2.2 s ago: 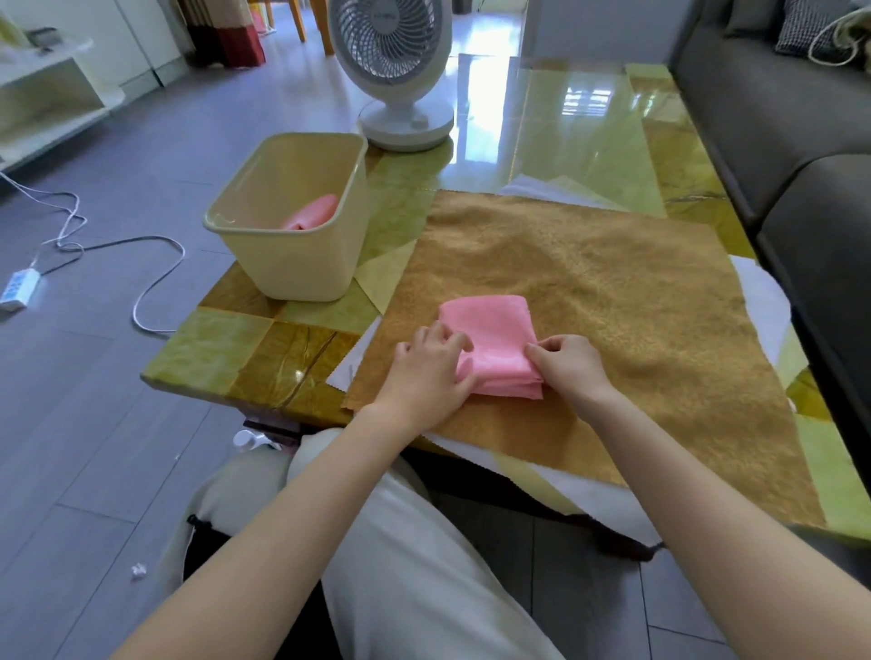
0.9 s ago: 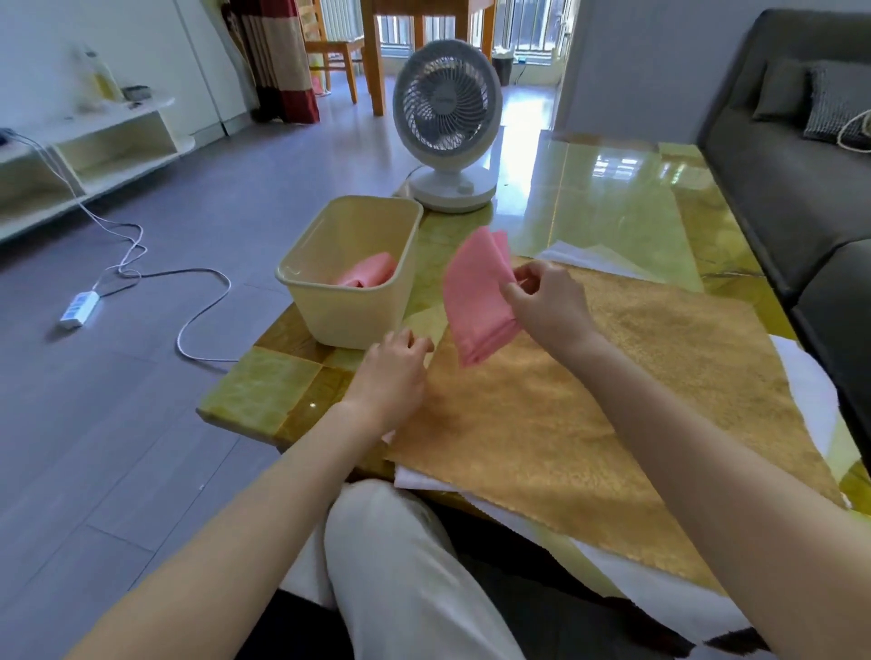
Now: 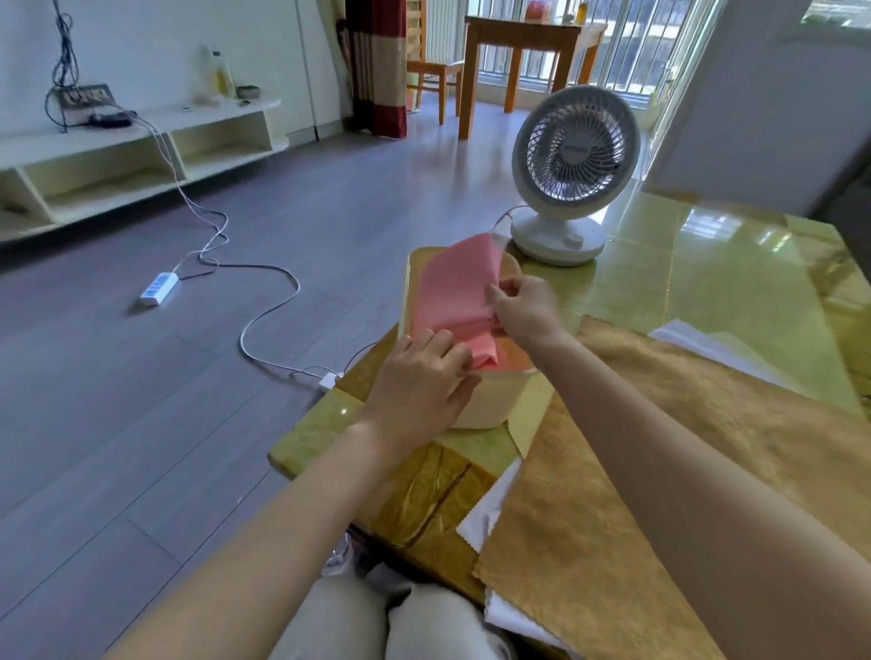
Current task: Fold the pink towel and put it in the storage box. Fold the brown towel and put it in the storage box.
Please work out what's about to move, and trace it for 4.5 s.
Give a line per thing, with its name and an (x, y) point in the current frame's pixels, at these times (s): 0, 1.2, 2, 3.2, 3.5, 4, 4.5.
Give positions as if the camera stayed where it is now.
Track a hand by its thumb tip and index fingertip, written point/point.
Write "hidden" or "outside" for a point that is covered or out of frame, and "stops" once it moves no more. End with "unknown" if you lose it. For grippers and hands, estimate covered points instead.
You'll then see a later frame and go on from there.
pink towel: (456, 293) (455, 321) stops
brown towel: (680, 490) (719, 516) (687, 476) (658, 487) (643, 484) (640, 498) (659, 499)
left hand: (474, 374)/(458, 370) (597, 623)/(603, 595) (596, 619)/(590, 620) (646, 421)/(647, 431) (632, 368)/(640, 373) (629, 343)/(635, 349) (676, 378)/(684, 375)
right hand: (488, 284)/(485, 295) (615, 577)/(606, 561) outside outside outside (861, 438)/(842, 436) (775, 437)/(775, 415)

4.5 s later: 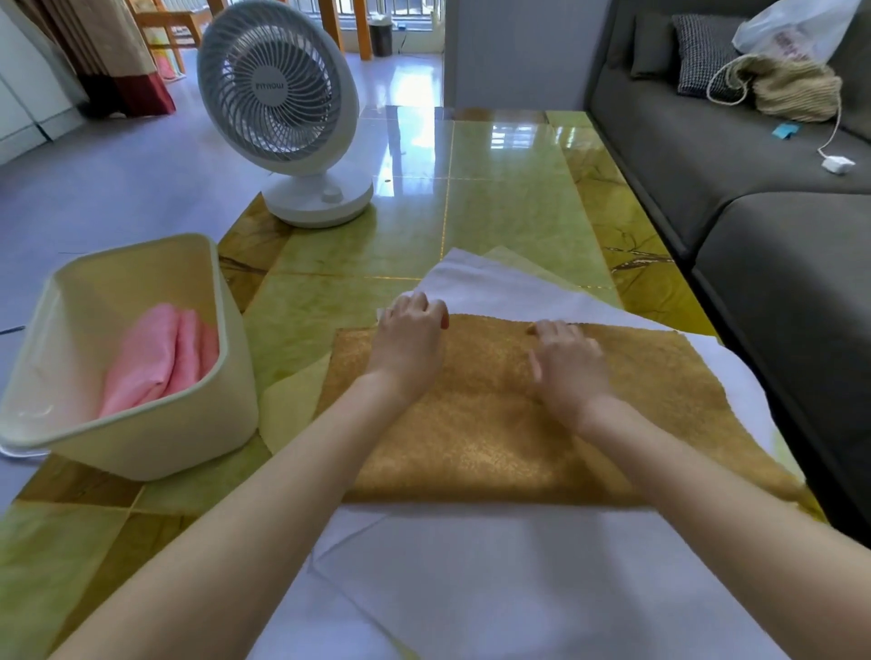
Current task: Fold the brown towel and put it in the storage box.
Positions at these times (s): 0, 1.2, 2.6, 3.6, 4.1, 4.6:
brown towel: (517, 411) (520, 475) (482, 558) (491, 552) (502, 545) (497, 550)
left hand: (428, 324)/(440, 316) (362, 543)/(396, 527) (343, 443)/(352, 420) (346, 410)/(360, 404) (443, 449)/(450, 426) (459, 508)/(471, 493)
right hand: (532, 346)/(530, 324) (617, 609)/(582, 582) (444, 435)/(435, 413) (422, 412)/(426, 405) (558, 413)/(566, 405) (505, 519)/(494, 489)

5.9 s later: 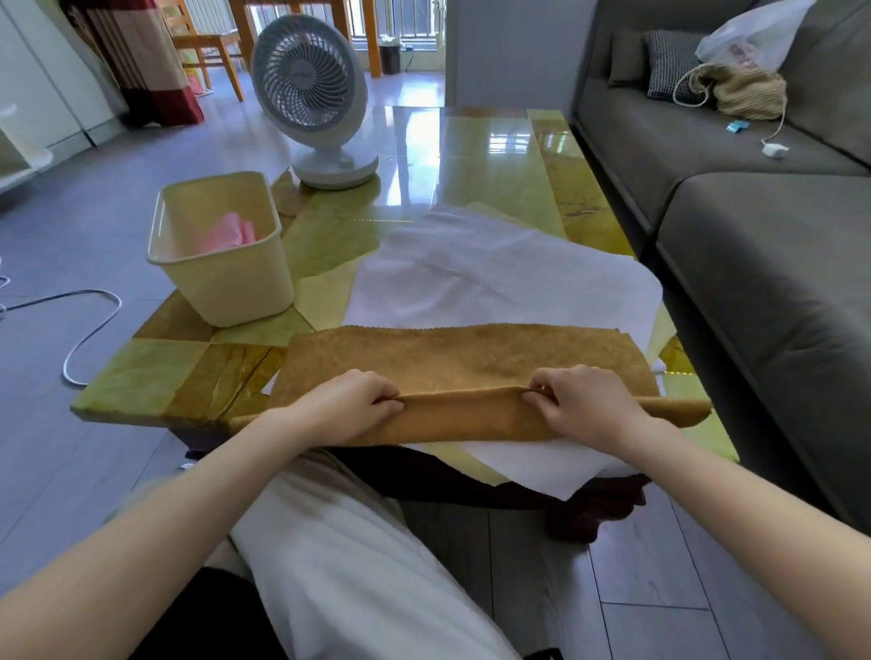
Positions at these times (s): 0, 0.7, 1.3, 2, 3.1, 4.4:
brown towel: (470, 381) (464, 367) (463, 363) (468, 359) (462, 357) (503, 355)
left hand: (401, 399)/(381, 421) (404, 332)/(402, 330) (388, 320)/(395, 320) (315, 367)/(295, 342) (299, 340)/(295, 326) (372, 388)/(397, 367)
right hand: (521, 381)/(523, 380) (517, 320)/(522, 322) (517, 316)/(507, 307) (380, 378)/(388, 345) (356, 392)/(362, 363) (439, 367)/(453, 358)

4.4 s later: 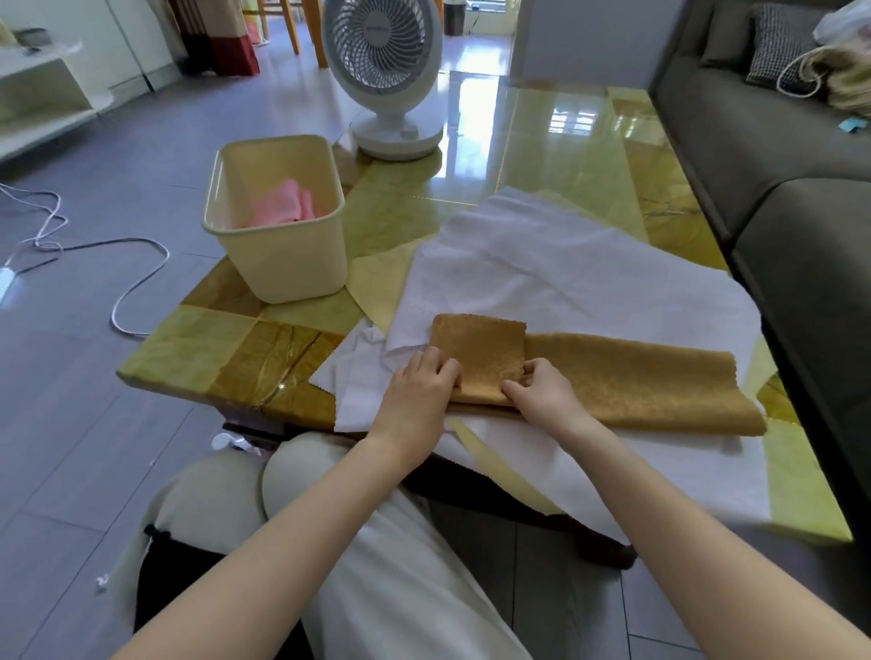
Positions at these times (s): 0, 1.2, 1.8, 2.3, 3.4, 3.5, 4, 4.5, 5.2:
brown towel: (578, 377) (460, 361) (464, 359) (457, 355) (435, 355) (436, 355) (421, 355) (437, 348) (479, 353)
left hand: (427, 394)/(456, 374) (328, 359)/(347, 315) (530, 372)/(526, 338) (529, 353)/(525, 334) (439, 336)/(430, 344) (437, 332)/(426, 335) (344, 341)/(324, 331) (382, 299)/(363, 285) (447, 356)/(451, 338)
right hand: (502, 379)/(516, 369) (472, 366)/(481, 340) (591, 371)/(632, 344) (571, 348)/(610, 309) (511, 398)/(490, 378) (500, 390)/(484, 377) (422, 393)/(400, 355) (430, 349)/(410, 331) (514, 353)/(521, 360)

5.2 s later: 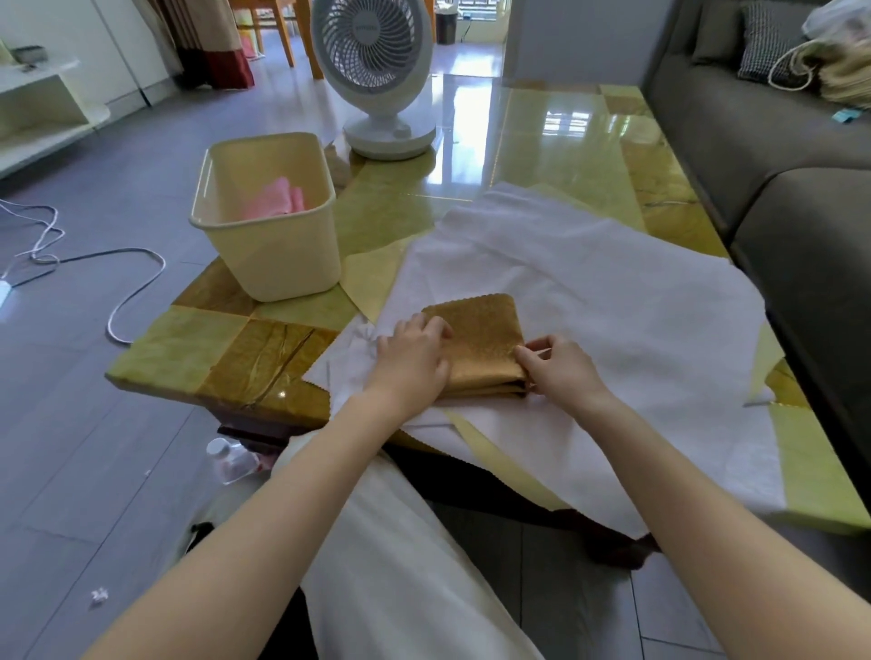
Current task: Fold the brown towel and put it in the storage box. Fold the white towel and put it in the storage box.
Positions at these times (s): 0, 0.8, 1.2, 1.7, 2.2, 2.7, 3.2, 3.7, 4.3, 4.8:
brown towel: (476, 346) (455, 292) (323, 143) (230, 147) (260, 202) (262, 193) stops
white towel: (585, 327) (585, 327) (585, 327) (585, 327) (585, 327) (585, 327) (587, 336) (580, 325) (588, 303) (566, 327)
left hand: (444, 348)/(448, 330) (377, 326)/(381, 325) (247, 208)/(241, 192) (196, 208)/(195, 201) (194, 205)/(193, 200) (287, 244)/(294, 227) (388, 340)/(423, 325) (411, 337)/(420, 334) (447, 335)/(439, 345) (535, 453)/(519, 442)
right hand: (513, 344)/(520, 351) (475, 258)/(483, 271) (355, 107)/(357, 123) (253, 125)/(261, 146) (284, 192)/(292, 198) (348, 253)/(346, 224) (431, 388)/(440, 355) (502, 378)/(479, 347) (596, 387)/(575, 386) (709, 456)/(687, 453)

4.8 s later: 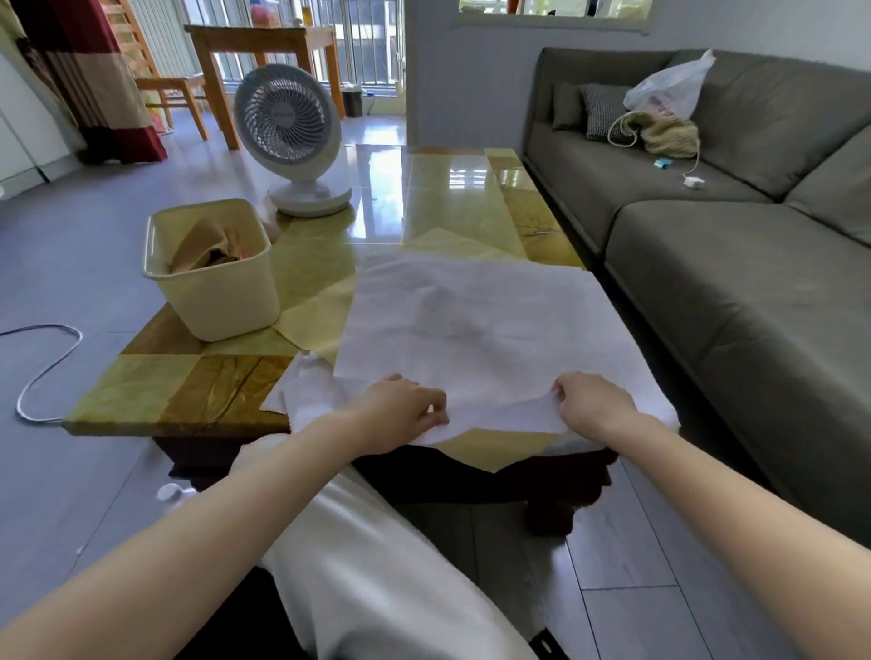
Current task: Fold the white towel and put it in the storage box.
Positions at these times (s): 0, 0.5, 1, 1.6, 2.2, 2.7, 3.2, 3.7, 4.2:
white towel: (483, 340) (476, 335) (478, 321) (482, 335) (457, 367) (455, 378) (463, 377) (468, 385) (481, 361)
left hand: (449, 409)/(439, 408) (379, 320)/(381, 329) (426, 315)/(426, 268) (391, 341)/(396, 351) (388, 348)/(387, 333) (383, 342)/(378, 332) (382, 286)/(387, 294) (385, 273)/(389, 278) (429, 338)/(428, 332)
right hand: (567, 393)/(558, 398) (582, 311)/(569, 314) (497, 316)/(507, 271) (471, 351)/(489, 365) (495, 338)/(490, 314) (503, 314)/(509, 317) (521, 279)/(522, 282) (524, 281)/(520, 283) (442, 337)/(437, 313)

